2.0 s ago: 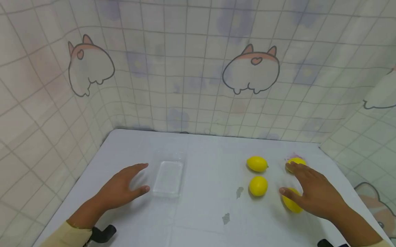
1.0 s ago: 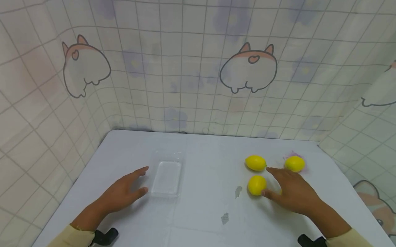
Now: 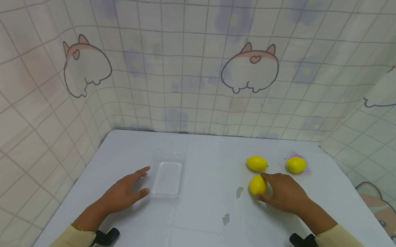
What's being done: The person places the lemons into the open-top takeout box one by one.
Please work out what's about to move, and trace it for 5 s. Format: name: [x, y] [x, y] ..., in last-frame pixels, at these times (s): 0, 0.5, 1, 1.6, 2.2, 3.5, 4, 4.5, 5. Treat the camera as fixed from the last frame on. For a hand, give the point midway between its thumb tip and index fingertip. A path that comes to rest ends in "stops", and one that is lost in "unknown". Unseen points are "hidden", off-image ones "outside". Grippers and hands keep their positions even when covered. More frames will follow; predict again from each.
yellow lemon: [258, 185] [257, 186] [253, 185] [242, 179] [230, 176] [206, 174] [198, 173] [191, 173] [183, 174]
right hand: [255, 183] [254, 183] [248, 182] [238, 177] [226, 173] [204, 171] [196, 171] [189, 171] [182, 172]

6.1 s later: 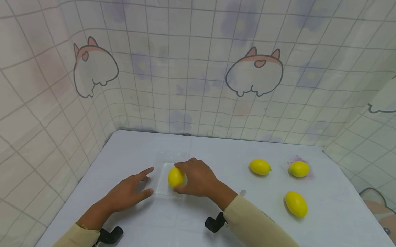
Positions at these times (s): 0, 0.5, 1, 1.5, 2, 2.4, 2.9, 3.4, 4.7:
yellow lemon: [176, 177] [170, 177] [167, 178] [166, 180] [164, 181] stops
right hand: [175, 175] [170, 175] [166, 175] [164, 177] [162, 179] [164, 178] [167, 177] [180, 175] [222, 178]

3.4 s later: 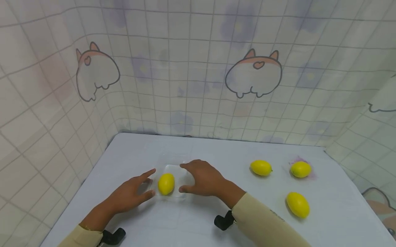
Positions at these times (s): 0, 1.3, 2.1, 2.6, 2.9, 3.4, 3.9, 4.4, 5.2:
yellow lemon: [298, 205] [298, 205] [298, 205] [298, 205] [298, 205] [298, 205] [298, 205] [298, 205] [291, 200]
right hand: [180, 176] [223, 179] [246, 180] [260, 183] [267, 186] [280, 191] [287, 199] [290, 200] [283, 197]

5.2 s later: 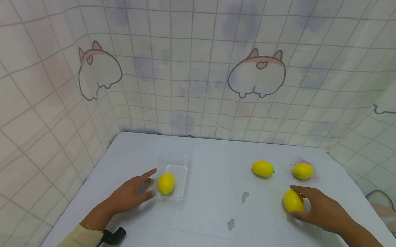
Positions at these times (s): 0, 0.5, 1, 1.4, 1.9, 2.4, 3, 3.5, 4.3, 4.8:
yellow lemon: [294, 202] [277, 191] [265, 186] [254, 182] [242, 178] [231, 176] [216, 176] [206, 175] [192, 174] [186, 176]
right hand: [285, 199] [271, 188] [260, 182] [250, 179] [238, 176] [228, 174] [213, 174] [203, 173] [189, 172] [184, 173]

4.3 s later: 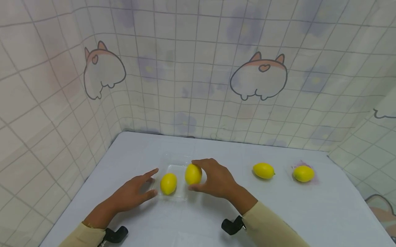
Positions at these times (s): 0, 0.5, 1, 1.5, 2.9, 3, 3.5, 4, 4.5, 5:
yellow lemon: [194, 174] [188, 176] [182, 177] [180, 181] [179, 185] stops
right hand: [191, 173] [186, 173] [180, 175] [178, 177] [189, 175] [192, 174] [213, 170] [231, 168] [246, 166] [255, 165]

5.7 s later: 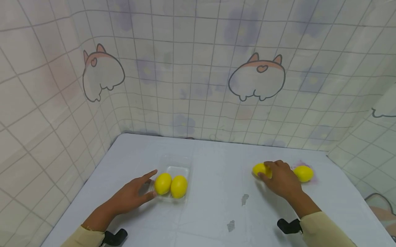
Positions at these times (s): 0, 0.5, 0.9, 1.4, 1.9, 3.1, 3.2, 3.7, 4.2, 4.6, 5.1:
yellow lemon: [262, 171] [264, 171] [265, 172] [264, 174] [253, 168] [228, 161] [226, 160] [217, 159] [210, 158] [204, 158] [197, 159]
right hand: [259, 168] [259, 169] [259, 170] [257, 170] [247, 165] [224, 159] [222, 158] [213, 157] [207, 157] [201, 157] [194, 157]

